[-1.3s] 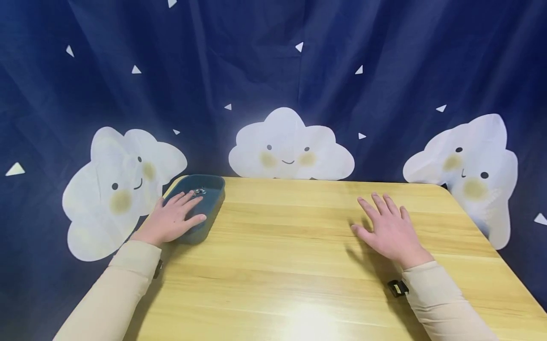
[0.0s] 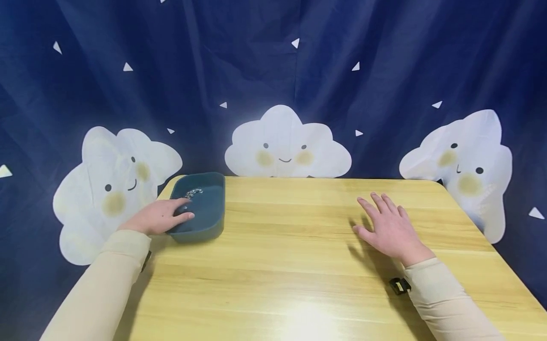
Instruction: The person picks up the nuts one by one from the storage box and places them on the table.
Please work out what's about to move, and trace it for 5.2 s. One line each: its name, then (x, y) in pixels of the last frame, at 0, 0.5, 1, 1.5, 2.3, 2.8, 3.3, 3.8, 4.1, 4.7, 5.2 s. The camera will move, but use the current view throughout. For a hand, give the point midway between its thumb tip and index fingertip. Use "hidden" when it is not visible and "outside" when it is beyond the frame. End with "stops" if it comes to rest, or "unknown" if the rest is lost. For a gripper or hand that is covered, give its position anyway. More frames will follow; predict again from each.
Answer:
dark teal storage box: (197, 207) (210, 207) (226, 211) (246, 218) (265, 226) (280, 230) (300, 236) (308, 239) stops
small silver nut: hidden hidden hidden (227, 219) (245, 223) (259, 226) (276, 230) (282, 232) stops
left hand: (189, 209) (201, 220) (216, 236) (234, 249) (242, 263) (255, 269) (275, 277) (281, 282) stops
right hand: (357, 213) (357, 213) (356, 212) (354, 210) (354, 211) (351, 211) (346, 210) (332, 205) (324, 199) (297, 200) (281, 215)

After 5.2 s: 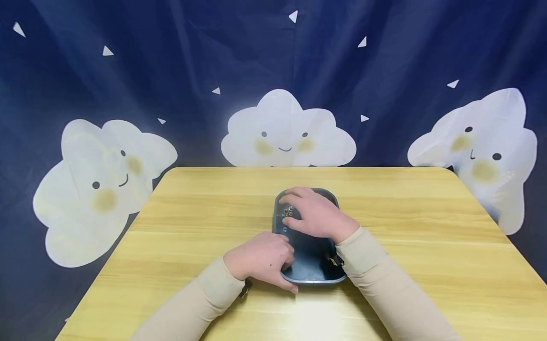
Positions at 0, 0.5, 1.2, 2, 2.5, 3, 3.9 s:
small silver nut: (285, 229) (285, 229) hidden hidden hidden (300, 239) (303, 242)
right hand: (281, 211) (283, 226) (286, 233) (293, 238) (298, 242) (302, 245) (305, 247)

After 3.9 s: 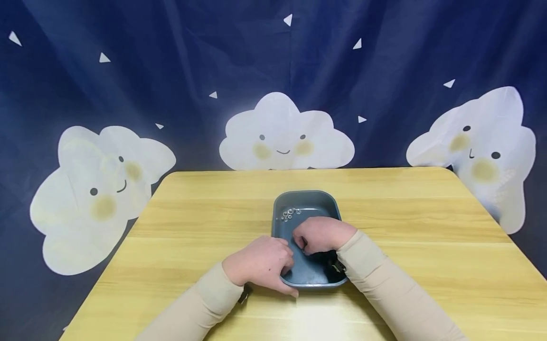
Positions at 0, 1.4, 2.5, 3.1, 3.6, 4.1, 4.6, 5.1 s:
small silver nut: (302, 244) (306, 238) (323, 217) (338, 207) (343, 207) (345, 211) (346, 215) (346, 216)
right hand: (304, 250) (308, 240) (326, 219) (340, 209) (346, 209) (348, 211) (349, 213) (349, 217)

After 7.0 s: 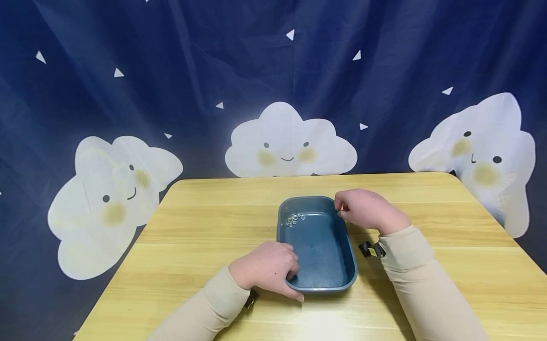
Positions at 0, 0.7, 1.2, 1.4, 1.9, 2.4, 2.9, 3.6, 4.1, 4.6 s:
right hand: (340, 213) (318, 224) (306, 232) (303, 232) (293, 231) (295, 232) (295, 233) (301, 237) (305, 238) (311, 239)

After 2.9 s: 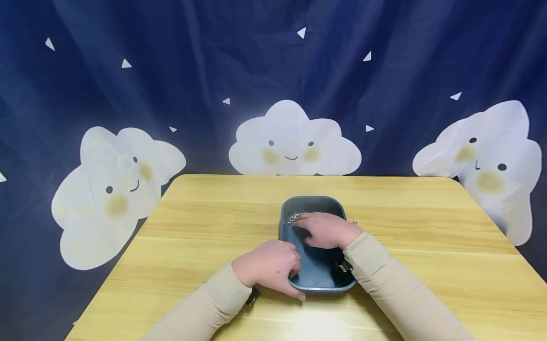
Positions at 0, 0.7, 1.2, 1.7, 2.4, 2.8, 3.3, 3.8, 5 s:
small silver nut: hidden hidden (307, 236) (312, 238) (311, 238) (310, 235) (312, 233) (323, 226) (354, 211)
right hand: (298, 232) (304, 237) (308, 238) (314, 239) (314, 241) (312, 238) (315, 233) (326, 226) (356, 213)

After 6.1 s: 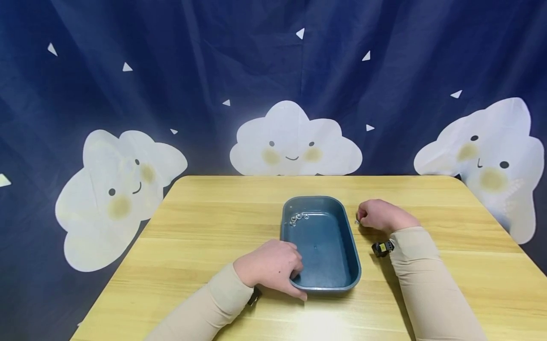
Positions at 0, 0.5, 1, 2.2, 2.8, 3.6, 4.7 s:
small silver nut: hidden hidden (306, 217) (306, 217) (306, 217) (306, 217) (315, 234)
right hand: (362, 222) (362, 221) (360, 215) (335, 218) (310, 220) (305, 223) (320, 234)

